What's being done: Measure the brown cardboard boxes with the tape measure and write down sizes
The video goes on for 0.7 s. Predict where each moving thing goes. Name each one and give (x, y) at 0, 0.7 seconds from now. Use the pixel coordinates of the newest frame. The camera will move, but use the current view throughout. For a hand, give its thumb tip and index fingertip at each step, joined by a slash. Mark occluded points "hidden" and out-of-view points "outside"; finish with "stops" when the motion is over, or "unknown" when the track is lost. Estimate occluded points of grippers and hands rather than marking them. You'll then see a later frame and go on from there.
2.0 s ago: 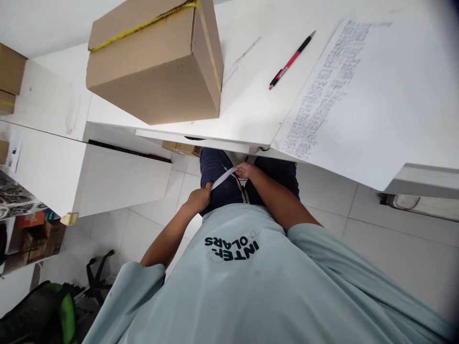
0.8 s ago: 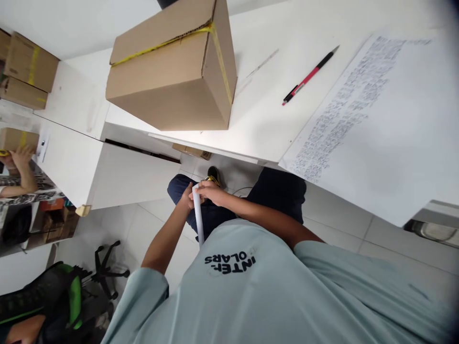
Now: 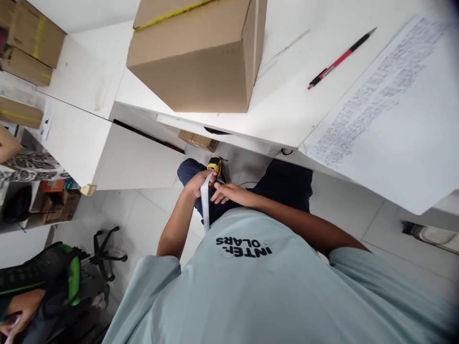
yellow and black tape measure: (214, 168) (236, 187)
left hand: (211, 169)/(214, 174) (228, 187)/(223, 205)
right hand: (210, 185)/(213, 198) (245, 154)/(234, 176)

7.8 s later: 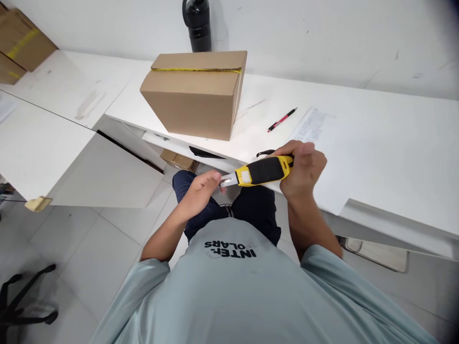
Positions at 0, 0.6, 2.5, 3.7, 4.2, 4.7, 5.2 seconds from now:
yellow and black tape measure: (264, 171) (263, 178) (217, 199) (170, 77) (168, 70) (270, 73) (254, 76)
left hand: (221, 173)/(225, 191) (218, 175)/(225, 190) (221, 185)/(230, 183) (139, 70)/(148, 87) (145, 69)/(149, 86) (145, 60)/(146, 82) (143, 68)/(146, 87)
right hand: (311, 144)/(271, 164) (320, 151)/(276, 164) (221, 209)/(219, 196) (148, 32)/(169, 58) (144, 36)/(165, 55) (281, 13)/(277, 48) (262, 30)/(263, 56)

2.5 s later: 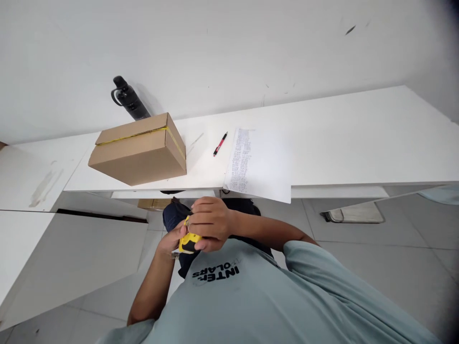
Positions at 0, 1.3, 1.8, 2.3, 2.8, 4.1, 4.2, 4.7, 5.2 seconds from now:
brown cardboard box with yellow tape: (140, 149) (140, 149) (140, 149) (140, 149) (140, 149) (140, 166) (146, 168) (184, 165) (165, 175)
yellow and black tape measure: (189, 239) (119, 152) (117, 147) (190, 129) (181, 133) (198, 109) (213, 123) (265, 138) (247, 144)
left hand: (189, 224)/(201, 216) (92, 154)/(104, 162) (98, 151)/(105, 161) (96, 145)/(102, 159) (96, 151)/(102, 163) (90, 167)/(103, 171) (98, 155)/(108, 164) (135, 106)/(146, 120) (139, 219)/(147, 177)
right hand: (190, 249)/(188, 235) (89, 134)/(114, 141) (87, 137)/(110, 139) (173, 105)/(184, 117) (166, 115)/(179, 123) (205, 67)/(219, 95) (218, 88)/(222, 101) (275, 112)/(272, 118) unknown

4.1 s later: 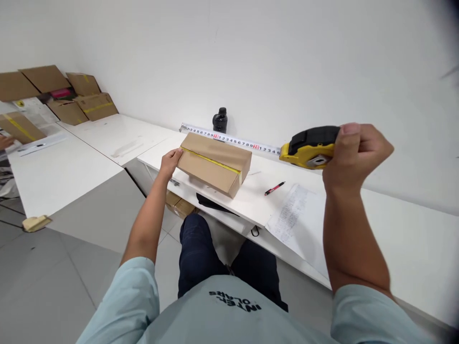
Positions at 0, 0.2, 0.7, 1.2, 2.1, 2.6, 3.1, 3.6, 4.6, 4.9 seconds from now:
brown cardboard box with yellow tape: (214, 164) (214, 168) (238, 183) (241, 180) (248, 175) (249, 176) (227, 171) (224, 171) (230, 166) (230, 167)
yellow and black tape measure: (313, 149) (314, 163) (367, 198) (340, 194) (305, 189) (307, 190) (335, 192) (263, 169) (283, 164) (281, 162)
left hand: (183, 147)/(183, 154) (190, 142)/(188, 151) (233, 124)/(232, 136) (217, 199)/(229, 175) (237, 202)/(231, 174) (237, 204)/(217, 167) (205, 194)/(181, 172) (205, 194)/(194, 180) (220, 183)/(222, 175) (222, 184)/(221, 175)
right hand: (348, 127)/(337, 147) (342, 143)/(333, 152) (396, 182)/(383, 185) unknown

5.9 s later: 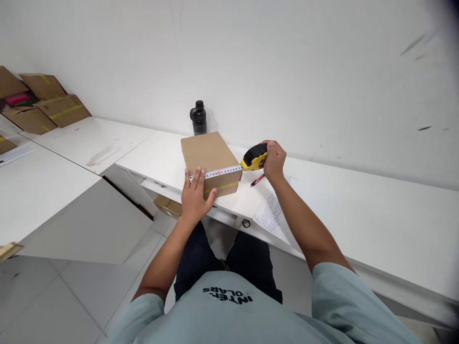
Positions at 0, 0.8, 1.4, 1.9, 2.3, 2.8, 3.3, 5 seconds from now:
yellow and black tape measure: (255, 158) (251, 179) (249, 194) (247, 194) stops
red and black pen: (257, 180) (257, 180) (257, 180) (271, 154) (314, 172) (313, 171) (307, 170) hidden
left hand: (214, 189)/(206, 171) (219, 234)/(186, 209) (251, 203)/(242, 192) (250, 198)/(246, 188) (249, 193)/(242, 184) (248, 192)/(240, 185) stops

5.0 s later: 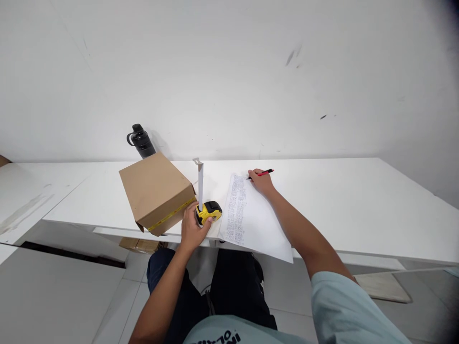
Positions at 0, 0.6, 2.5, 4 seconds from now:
yellow and black tape measure: (209, 212) (207, 212) (208, 217) (180, 207)
red and black pen: hidden (261, 174) hidden (238, 211)
left hand: (208, 217)/(200, 205) (203, 216)/(194, 203) (212, 222)/(206, 217) (181, 230)/(176, 198)

